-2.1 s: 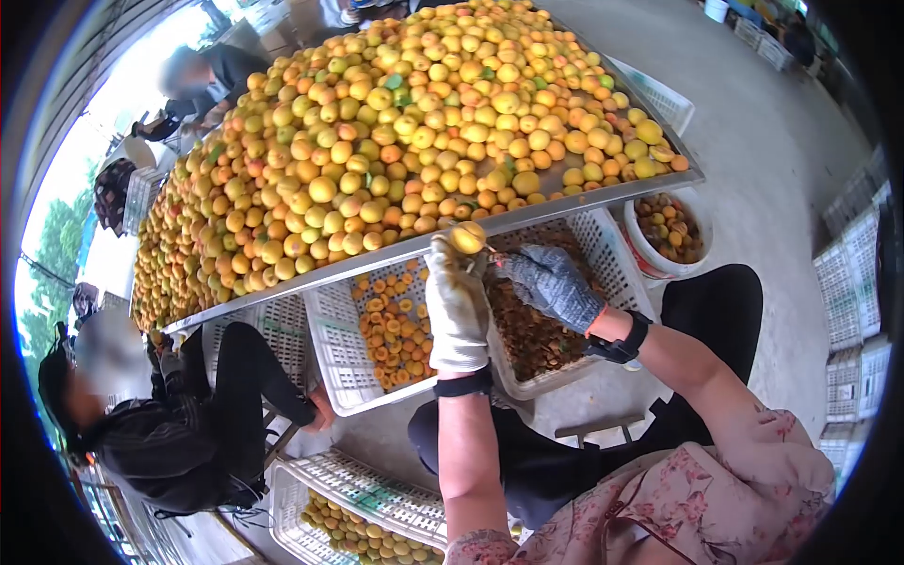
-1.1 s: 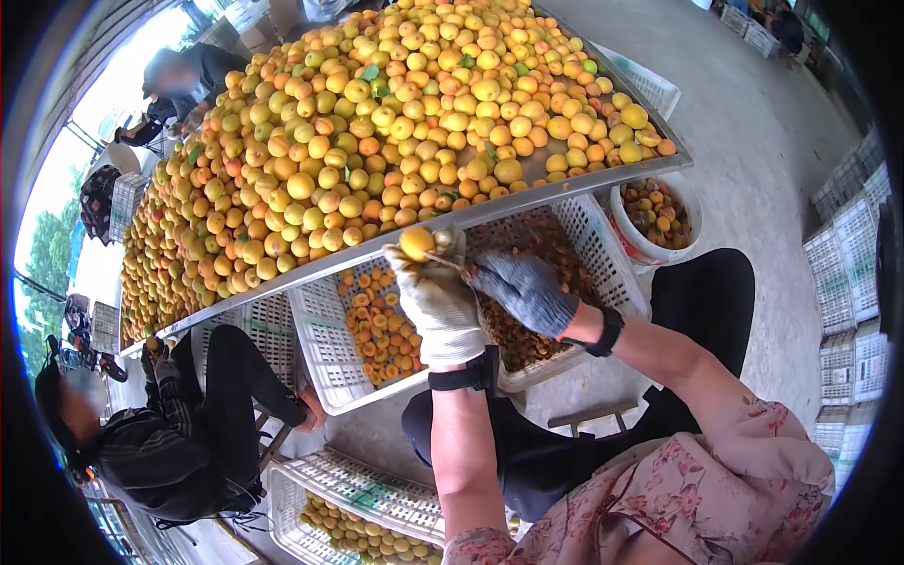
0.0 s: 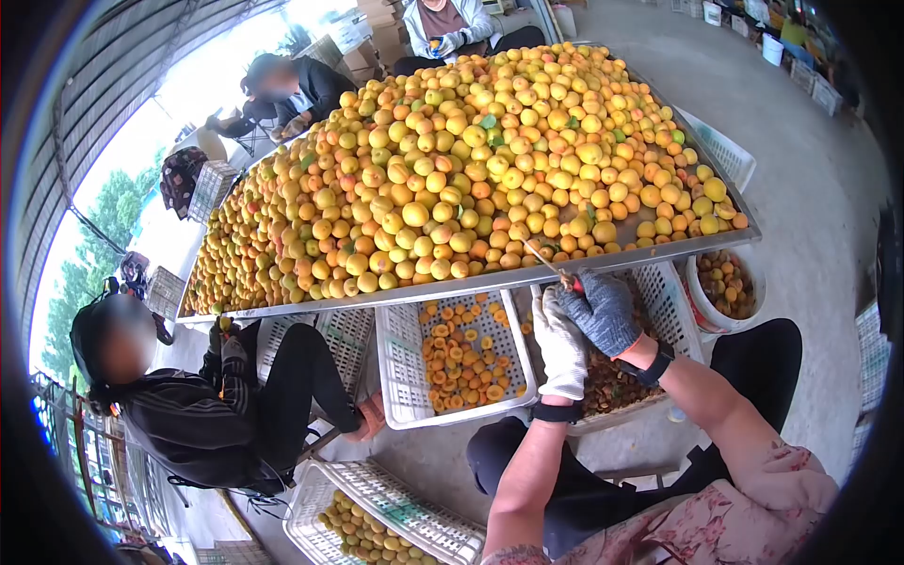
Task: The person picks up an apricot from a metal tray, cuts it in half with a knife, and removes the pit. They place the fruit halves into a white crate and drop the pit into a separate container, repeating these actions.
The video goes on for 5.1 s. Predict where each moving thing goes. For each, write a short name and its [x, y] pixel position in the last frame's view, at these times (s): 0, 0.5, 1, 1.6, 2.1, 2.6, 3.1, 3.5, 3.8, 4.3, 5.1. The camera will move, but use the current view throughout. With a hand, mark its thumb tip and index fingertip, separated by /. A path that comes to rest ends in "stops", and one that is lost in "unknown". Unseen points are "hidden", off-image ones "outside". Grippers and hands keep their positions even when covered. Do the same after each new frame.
curved knife with red handle: [559, 274] [608, 225] [619, 213] [651, 222] [662, 217] [656, 225] [644, 223] [586, 260] [611, 212] [592, 208] [595, 249]
yellow apricot: hidden [540, 311] [565, 312] [592, 309] [613, 307] [598, 311] [585, 314] [583, 312] [498, 314] hidden hidden
apricot half: hidden [602, 269] [600, 252] [628, 260] [646, 244] [646, 248] [629, 259] [592, 310] hidden hidden hidden
left hand: [551, 294]/[549, 280] [518, 291]/[551, 297] [535, 294]/[565, 299] [610, 295]/[599, 281] [594, 285]/[607, 292] [601, 291]/[593, 285] [574, 290]/[576, 296] [587, 307]/[591, 302] [516, 310]/[485, 299] [556, 294]/[552, 282] [545, 289]/[562, 271]
right hand: [563, 297]/[576, 288] [604, 251]/[587, 245] [615, 219]/[593, 239] [642, 239]/[631, 227] [658, 221]/[635, 234] [655, 224]/[640, 246] [639, 230]/[628, 244] [585, 275]/[578, 280] [607, 224]/[617, 224] [594, 216]/[603, 218] [587, 271]/[593, 248]

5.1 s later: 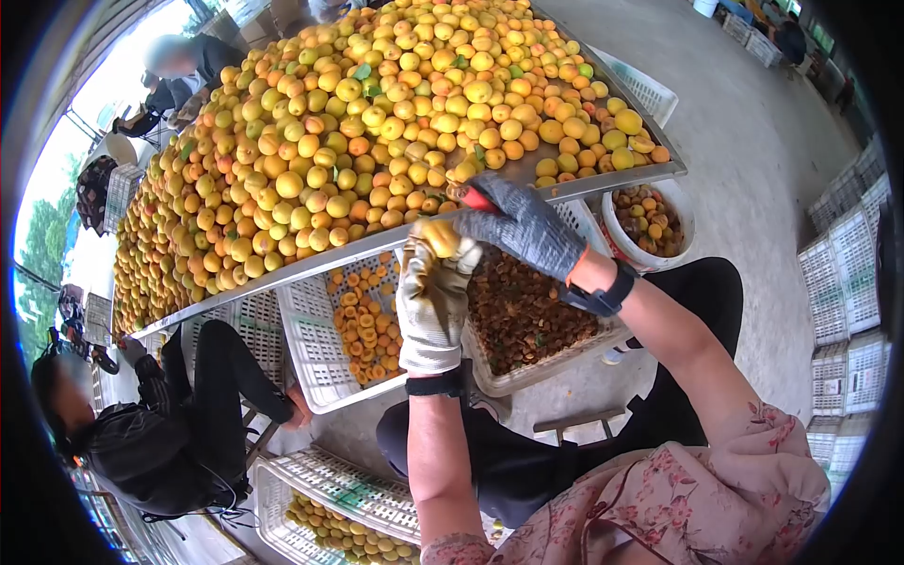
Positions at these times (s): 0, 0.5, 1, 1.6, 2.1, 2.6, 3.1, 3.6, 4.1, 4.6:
curved knife with red handle: [470, 196] [474, 260] [465, 254] [453, 259] [459, 250] [458, 248] [459, 276] [487, 209] [456, 230] [490, 168]
yellow apricot: [439, 237] [431, 236] [434, 235] [426, 237] [435, 238] [436, 233] [403, 243] [410, 254] [417, 266] [425, 280]
left hand: [418, 250]/[437, 226] [409, 248]/[423, 218] [427, 244]/[427, 221] [401, 239]/[429, 219] [401, 242]/[418, 228] [409, 235]/[428, 218] [367, 248]/[399, 234] [474, 243]/[466, 231] [434, 236]/[439, 214] [381, 265]/[440, 254]
right hand: [462, 223]/[470, 195] [487, 272]/[486, 262] [480, 266]/[475, 269] [464, 269]/[464, 261] [469, 260]/[466, 255] [467, 257]/[463, 260] [471, 289]/[478, 286] [481, 219]/[475, 223] [447, 241]/[458, 225] [487, 187]/[464, 186]

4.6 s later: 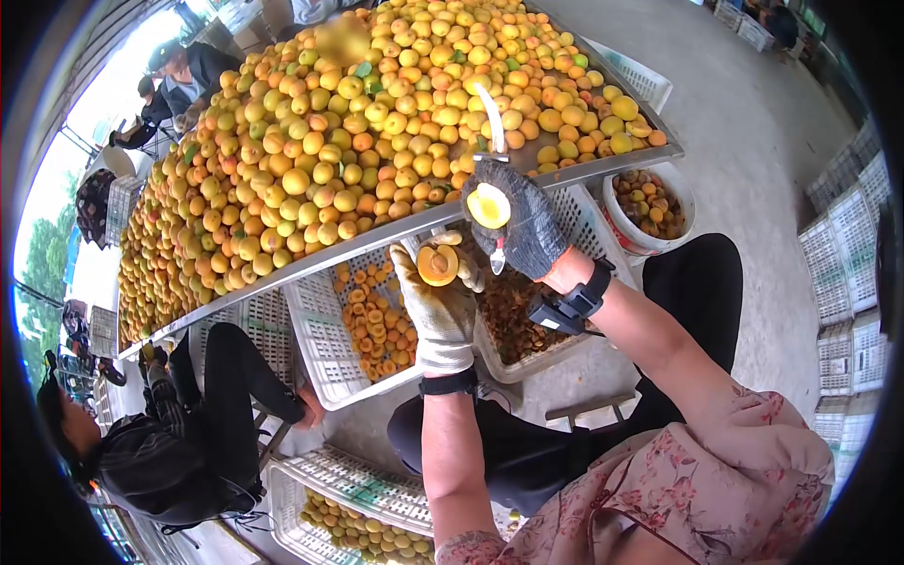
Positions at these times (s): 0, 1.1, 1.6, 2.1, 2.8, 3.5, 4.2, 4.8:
curved knife with red handle: [496, 153] [519, 150] [547, 143] [539, 138] [551, 146] [477, 183] [583, 138] [537, 139]
yellow apricot: [438, 263] hidden [492, 242] [506, 237] [523, 229] [404, 263] hidden hidden
apricot half: [489, 206] [493, 200] [523, 176] [509, 186] [543, 175] [410, 259] hidden hidden
left hand: [394, 250]/[452, 237] [450, 226]/[470, 210] [459, 220]/[480, 225] [470, 217]/[493, 221] [492, 215]/[502, 229] [404, 271]/[386, 252] [436, 253]/[407, 238] [453, 250]/[423, 235]
right hand: [494, 170]/[472, 171] [522, 168]/[492, 163] [538, 146]/[519, 162] [534, 148]/[514, 144] [547, 148]/[533, 164] [472, 196]/[476, 197] [584, 142]/[589, 139] [548, 155]/[548, 146]

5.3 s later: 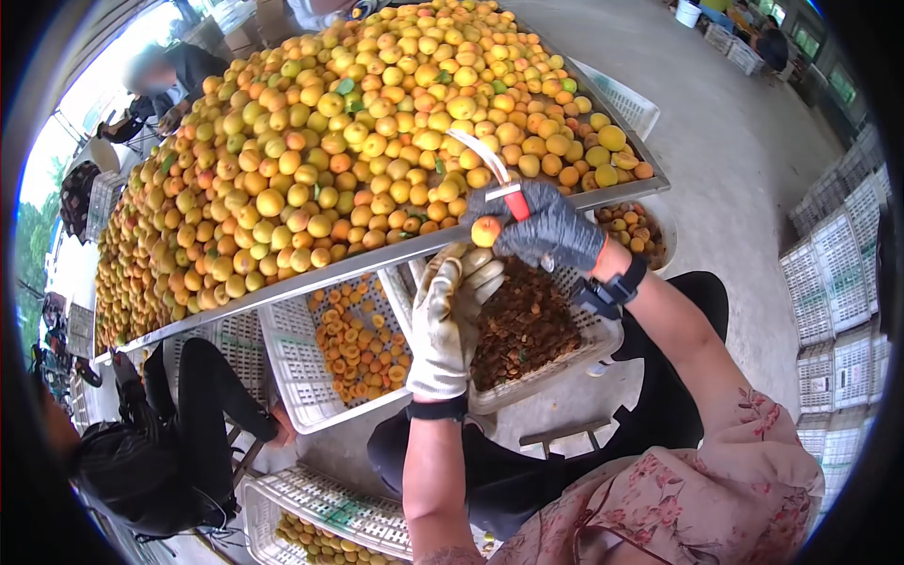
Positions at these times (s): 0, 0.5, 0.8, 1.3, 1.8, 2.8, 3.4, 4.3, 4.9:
curved knife with red handle: [506, 188] [456, 253] [459, 283] [464, 296] [449, 280] [422, 288] [412, 281] [470, 229] [498, 173]
small orange apricot: [486, 230] [434, 275] [405, 276] [422, 275] [416, 266] [395, 278] [392, 265] [428, 284] [460, 286]
small apricot half: hidden hidden hidden hidden hidden hidden hidden [461, 260] [473, 191]
left hand: [446, 265]/[461, 246] [407, 284]/[426, 262] [379, 289]/[401, 261] [397, 283]/[419, 261] [411, 276]/[410, 248] [371, 273]/[402, 266] [385, 273]/[394, 259] [398, 287]/[430, 268] [442, 280]/[459, 269]
right hand: [497, 243]/[477, 206] [455, 288]/[455, 241] [478, 312]/[471, 283] [475, 319]/[470, 295] [461, 299]/[455, 284] [426, 300]/[427, 289] [424, 295]/[423, 284] [475, 244]/[461, 254] [486, 181]/[479, 192]

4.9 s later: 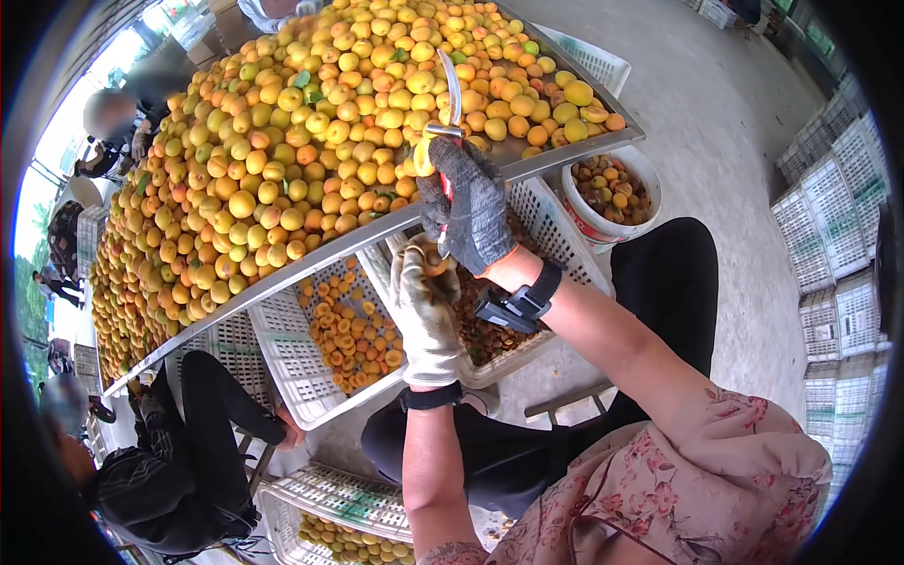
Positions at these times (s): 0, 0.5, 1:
curved knife with red handle: [448, 134] [461, 145] [426, 214]
small orange apricot: [428, 257] [439, 260] [410, 259]
left hand: [408, 252]/[426, 240] [426, 249]/[437, 246] [422, 261]/[414, 225]
right hand: [436, 144]/[431, 157] [457, 138]/[442, 159] [430, 240]/[428, 242]

